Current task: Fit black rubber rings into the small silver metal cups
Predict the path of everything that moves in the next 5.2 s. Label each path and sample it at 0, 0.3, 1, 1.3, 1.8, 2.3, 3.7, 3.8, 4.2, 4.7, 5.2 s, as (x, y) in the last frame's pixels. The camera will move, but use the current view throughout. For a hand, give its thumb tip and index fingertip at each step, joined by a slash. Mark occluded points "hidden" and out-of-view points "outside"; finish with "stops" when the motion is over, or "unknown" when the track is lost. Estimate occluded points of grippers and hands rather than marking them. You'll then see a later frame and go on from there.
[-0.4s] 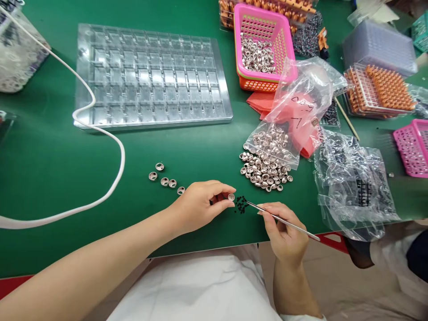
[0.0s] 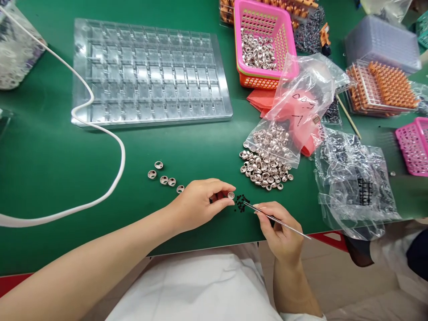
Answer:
small silver metal cup: (231, 195) (231, 195) (232, 200) (233, 201) (232, 200) (233, 200) (233, 200) (233, 200) (234, 204) (238, 217) (240, 220)
metal tweezers: (278, 220) (277, 221) (276, 227) (272, 228) (265, 234) (266, 235) (264, 236) (266, 237) (285, 246) (258, 246) (258, 248)
tiny black rubber ring: hidden (244, 203) (234, 201) (234, 201) (233, 200) (233, 200) (233, 201) (233, 201) (235, 204) (238, 216) (240, 219)
left hand: (233, 199)/(236, 193) (232, 199)/(236, 193) (236, 202)/(237, 197) (235, 205)/(236, 199) (234, 205)/(235, 200) (234, 205)/(236, 199) (234, 205)/(236, 199) (234, 205)/(236, 199) (237, 209)/(239, 204) (243, 227)/(241, 218) (240, 228)/(245, 223)
right hand: (260, 216)/(260, 211) (260, 217)/(260, 212) (256, 219)/(259, 216) (251, 218)/(252, 216) (247, 222)/(246, 218) (248, 221)/(247, 218) (248, 222)/(246, 220) (250, 222)/(248, 221) (267, 225)/(258, 216) (246, 226)/(239, 224) (248, 232)/(239, 228)

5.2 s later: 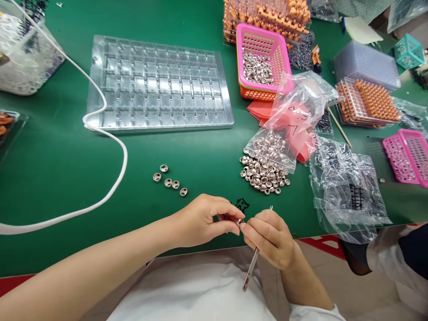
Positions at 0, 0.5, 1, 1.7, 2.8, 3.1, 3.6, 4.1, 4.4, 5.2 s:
small silver metal cup: (240, 222) (241, 224) (241, 222) (239, 213) (236, 208) (236, 208) (236, 207) (236, 206) (236, 206) (241, 219)
metal tweezers: (257, 249) (258, 254) (256, 248) (296, 230) (277, 231) (276, 233) (273, 240) (271, 242) (272, 243) (264, 250)
tiny black rubber ring: (240, 221) (241, 224) (241, 221) (239, 212) (237, 207) (237, 208) (237, 207) (237, 206) (237, 206) (241, 218)
left hand: (241, 229)/(245, 225) (239, 229)/(244, 228) (238, 227)/(242, 224) (240, 219)/(242, 214) (237, 212)/(239, 208) (236, 212)/(239, 208) (237, 212)/(238, 206) (237, 211)/(238, 207) (238, 212)/(238, 207) (240, 224)/(245, 219)
right hand: (248, 234)/(240, 229) (250, 238)/(241, 235) (254, 237)/(241, 229) (292, 226)/(266, 213) (257, 227)/(259, 224) (256, 228)/(256, 225) (255, 232)/(254, 227) (254, 232)/(253, 228) (254, 232)/(253, 228) (250, 230)/(244, 226)

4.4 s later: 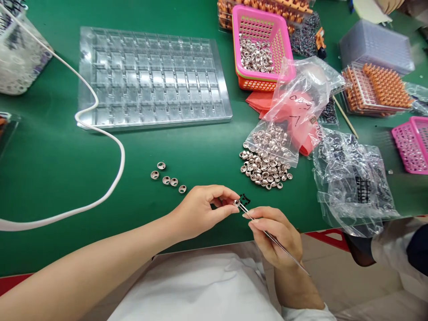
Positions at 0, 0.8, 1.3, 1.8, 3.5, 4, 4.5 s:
small silver metal cup: (237, 202) (241, 215) (241, 220) stops
metal tweezers: (274, 239) (266, 246) (261, 249) (262, 256) (264, 253) (262, 250) (261, 247)
tiny black rubber ring: (237, 202) (242, 215) (242, 219) stops
left hand: (238, 208)/(239, 203) (241, 220)/(245, 215) (240, 224)/(246, 220) (242, 226)/(248, 225) stops
right hand: (255, 228)/(253, 225) (251, 226)/(245, 223) (252, 232)/(241, 226) (259, 243)/(245, 231) (256, 242)/(245, 232) unknown

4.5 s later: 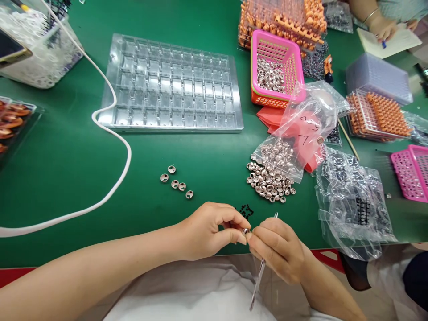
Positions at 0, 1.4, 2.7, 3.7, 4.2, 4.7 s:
left hand: (245, 236)/(249, 236) (248, 244)/(248, 238) (247, 242)/(247, 236) (249, 244)/(250, 240) (247, 241)/(251, 240) (252, 246)/(250, 238)

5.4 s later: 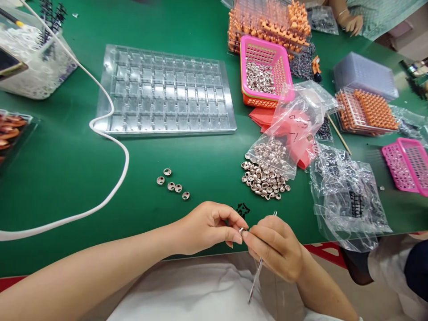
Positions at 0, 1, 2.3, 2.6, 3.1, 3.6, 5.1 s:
left hand: (245, 241)/(245, 234) (245, 242)/(246, 234) (246, 242)/(244, 232) (245, 243)/(244, 235) (244, 242)/(245, 237) (244, 241)/(245, 237) (239, 230)/(244, 229)
right hand: (253, 244)/(243, 238) (252, 245)/(244, 240) (255, 239)/(250, 238) (252, 243)/(245, 240) (258, 253)/(243, 243) (261, 256)/(243, 243) (260, 251)/(240, 238)

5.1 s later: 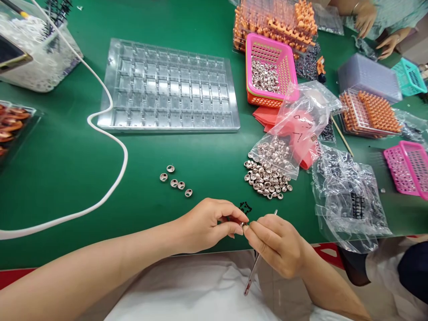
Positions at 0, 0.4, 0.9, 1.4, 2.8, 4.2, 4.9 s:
small silver metal cup: (244, 226) (244, 227) (245, 224) (245, 225) (245, 223) (240, 205) hidden
metal tweezers: (260, 252) (260, 257) (267, 255) (265, 254) (275, 253) (280, 256) (288, 251)
left hand: (242, 229)/(247, 228) (243, 229)/(247, 229) (248, 232)/(248, 225) (247, 231)/(247, 225) (249, 227)/(247, 220) (246, 207)/(237, 209) (195, 193)/(198, 197)
right hand: (262, 249)/(243, 236) (262, 251)/(243, 237) (257, 236)/(250, 229) (256, 238)/(248, 232) (255, 227)/(257, 226) (261, 230)/(264, 230) (270, 226)/(274, 226)

